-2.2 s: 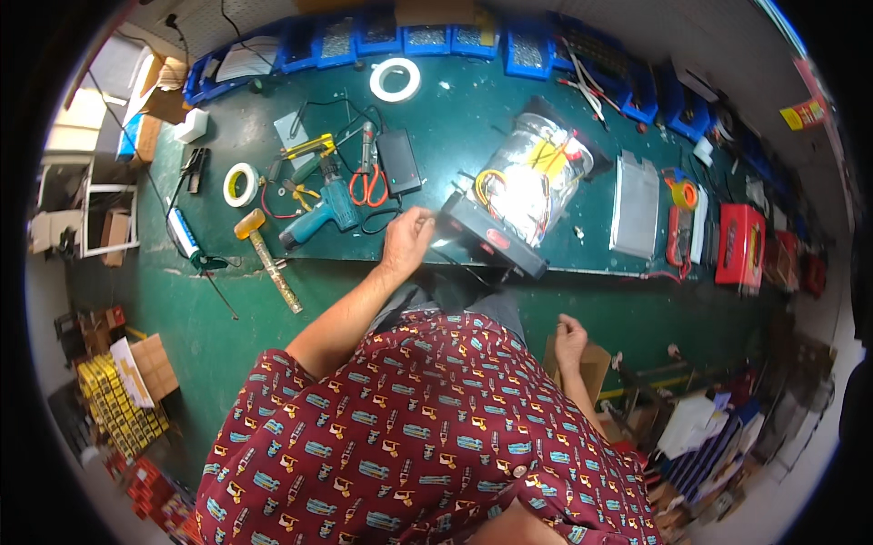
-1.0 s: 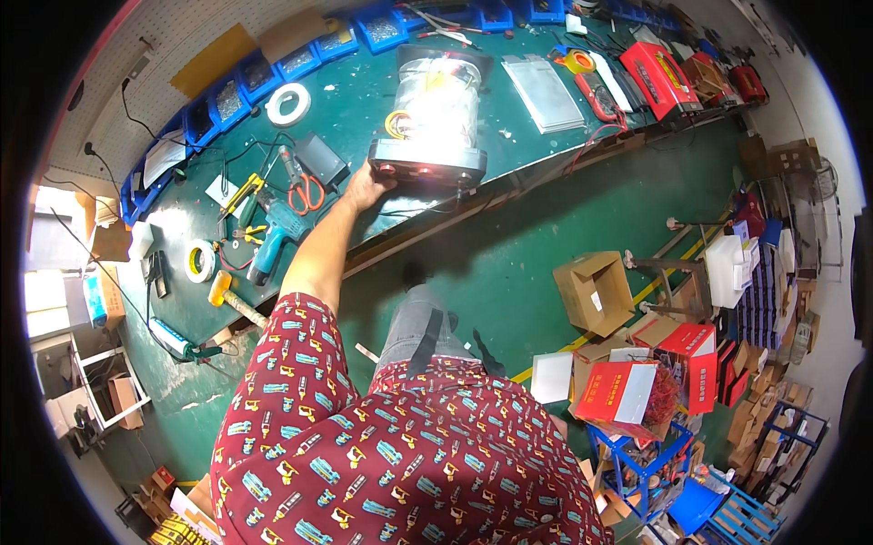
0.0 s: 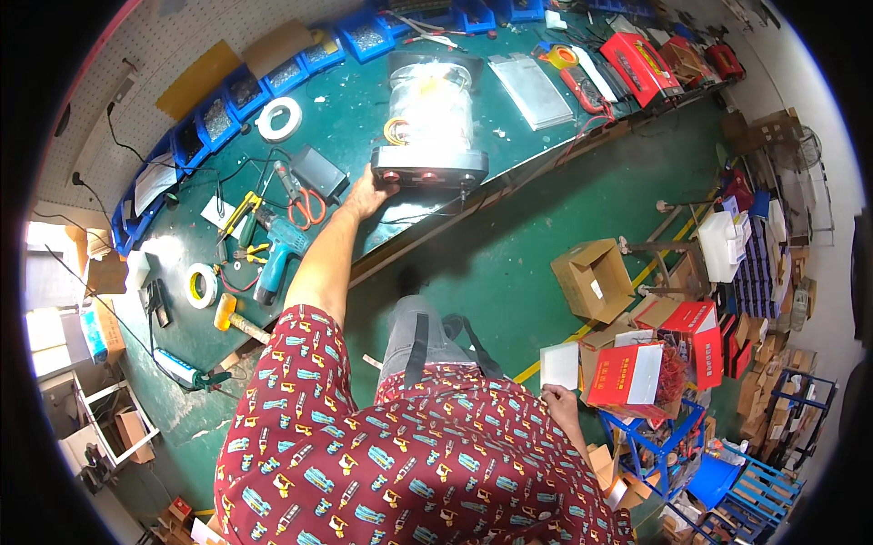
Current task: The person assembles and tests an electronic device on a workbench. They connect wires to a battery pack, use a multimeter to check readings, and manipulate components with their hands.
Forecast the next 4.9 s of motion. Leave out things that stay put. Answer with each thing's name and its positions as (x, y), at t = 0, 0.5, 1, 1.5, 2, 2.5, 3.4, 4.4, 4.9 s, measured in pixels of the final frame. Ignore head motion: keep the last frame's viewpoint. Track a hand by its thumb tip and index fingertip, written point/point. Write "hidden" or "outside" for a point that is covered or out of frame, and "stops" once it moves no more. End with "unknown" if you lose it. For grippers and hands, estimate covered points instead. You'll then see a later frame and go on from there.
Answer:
right hand: (544, 393)/(543, 387) (558, 421)/(556, 421) (560, 417)/(559, 414) (561, 416)/(559, 413) (561, 416)/(560, 411) (561, 416)/(559, 413) (557, 417)/(556, 412) stops

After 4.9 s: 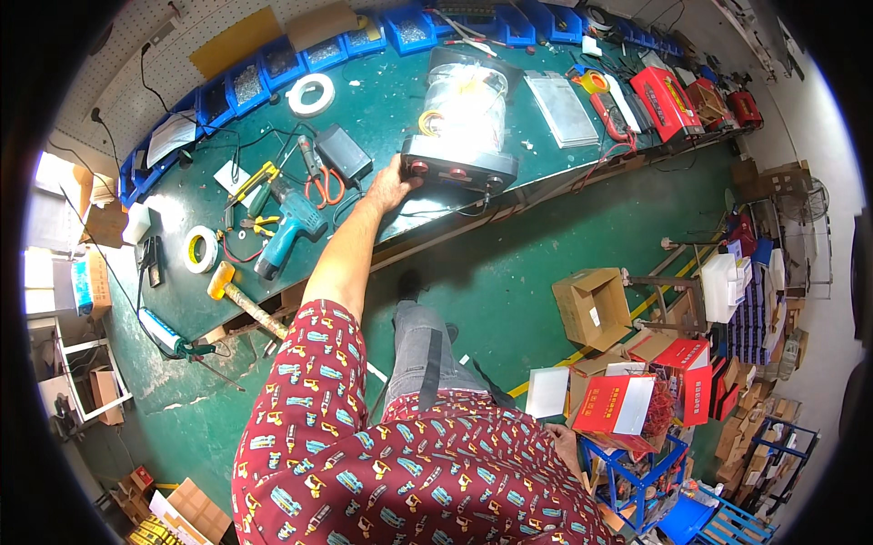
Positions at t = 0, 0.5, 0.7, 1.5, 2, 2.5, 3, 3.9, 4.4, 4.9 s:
battery pack assembly with black end panels: (465, 119) (467, 120) (467, 119) (461, 121) (455, 131) (460, 137) (455, 142) (453, 146) stops
left hand: (419, 181)/(409, 161) (421, 182)/(409, 162) (421, 181)/(408, 160) (415, 183)/(404, 162) (407, 198)/(400, 187) (411, 202)/(397, 174) (391, 211)/(378, 196) (447, 184)/(433, 200) stops
right hand: (546, 432)/(545, 427) (545, 432)/(544, 427) (546, 430)/(545, 427) (544, 419)/(543, 416) (557, 305)/(553, 299) (525, 197)/(516, 194) (518, 185)/(508, 182) (510, 197)/(492, 191) (508, 203)/(486, 194) (508, 210)/(483, 203)

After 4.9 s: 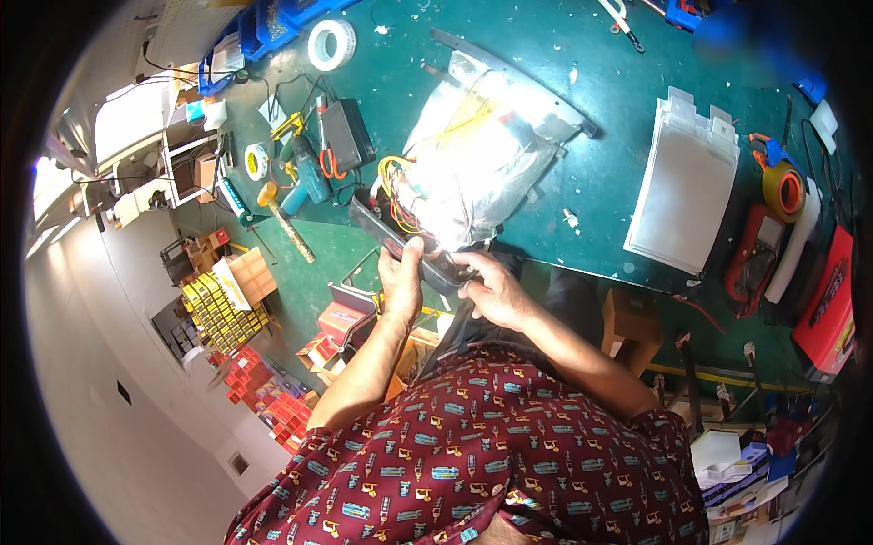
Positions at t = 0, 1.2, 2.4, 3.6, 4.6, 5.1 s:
battery pack assembly with black end panels: (468, 163) (500, 151) (493, 200) (494, 197) (461, 158) (471, 127)
left hand: (414, 238)/(412, 233) (399, 155)/(427, 151) (418, 207)/(420, 192) (409, 239)/(427, 207) (357, 161)/(388, 132) (362, 147)/(390, 119)
right hand: (468, 287)/(452, 261) (488, 259)/(513, 233) (513, 307)/(530, 282) (512, 314)/(533, 288) (557, 218)/(576, 180) (592, 167)/(597, 152)

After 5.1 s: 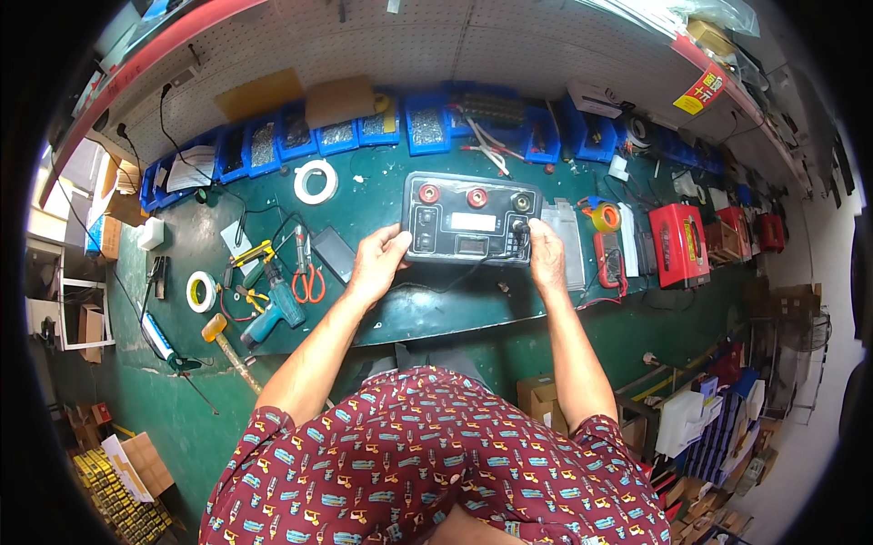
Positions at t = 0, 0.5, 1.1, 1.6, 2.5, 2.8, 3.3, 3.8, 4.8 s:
battery pack assembly with black end panels: (472, 221) (469, 220) (470, 194) (472, 188) (471, 188) (472, 193) (472, 214) stops
left hand: (407, 235)/(408, 226) (411, 238)/(409, 228) (411, 202)/(412, 203) (427, 195)/(410, 186) (427, 202)/(409, 183) (427, 208)/(407, 190) (424, 231)/(402, 208) (423, 235)/(403, 211) (426, 226)/(404, 208)
right hand: (534, 221)/(524, 225) (534, 216)/(522, 223) (530, 195)/(519, 203) (533, 186)/(520, 196) (530, 187)/(521, 197) (531, 194)/(521, 201) (532, 218)/(520, 226) stops

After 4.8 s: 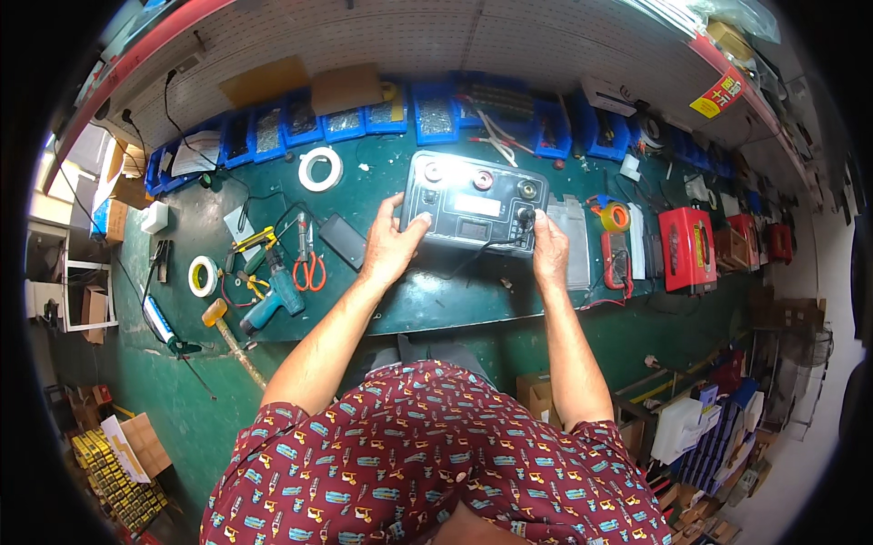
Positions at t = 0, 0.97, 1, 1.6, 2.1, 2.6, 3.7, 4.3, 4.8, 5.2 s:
battery pack assembly with black end panels: (477, 207) (462, 256) (460, 258) (465, 274) (467, 257) (437, 234) (448, 232) (459, 223) (453, 221) (451, 221)
left hand: (429, 218)/(408, 199) (388, 210)/(383, 204) (394, 207)/(388, 202) (436, 208)/(434, 212) (395, 225)/(394, 224) (363, 231)/(361, 226) (382, 238)/(387, 200) (393, 209)/(403, 174) (392, 203)/(400, 173) (388, 205)/(399, 176)
right hand: (539, 213)/(527, 219) (535, 293)/(505, 287) (535, 298)/(505, 291) (527, 351)/(507, 338) (552, 281)/(535, 278) (531, 236)/(519, 240) (478, 317)/(493, 303) (500, 315)/(509, 299) (500, 303)/(510, 285) (501, 303)/(508, 288)

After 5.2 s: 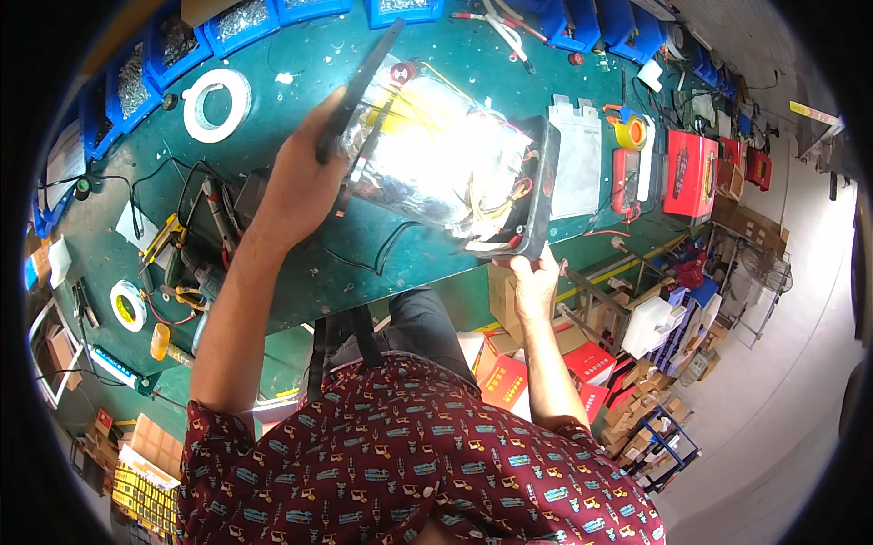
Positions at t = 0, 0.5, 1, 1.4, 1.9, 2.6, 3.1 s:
battery pack assembly with black end panels: (442, 157) (476, 154) (498, 152) (504, 152) (494, 150) (424, 140) (409, 138)
left hand: (338, 153)/(348, 96) (402, 144)/(438, 60) (506, 147)/(545, 60) (543, 131)/(566, 43) (449, 92)/(474, 32) (308, 125)/(333, 79) (287, 145)/(277, 105)
right hand: (510, 257)/(517, 233) (540, 251)/(529, 242) (574, 252)/(553, 229) (585, 244)/(564, 224) (547, 241)/(541, 228) (448, 261)/(472, 229) (544, 194)/(539, 180)

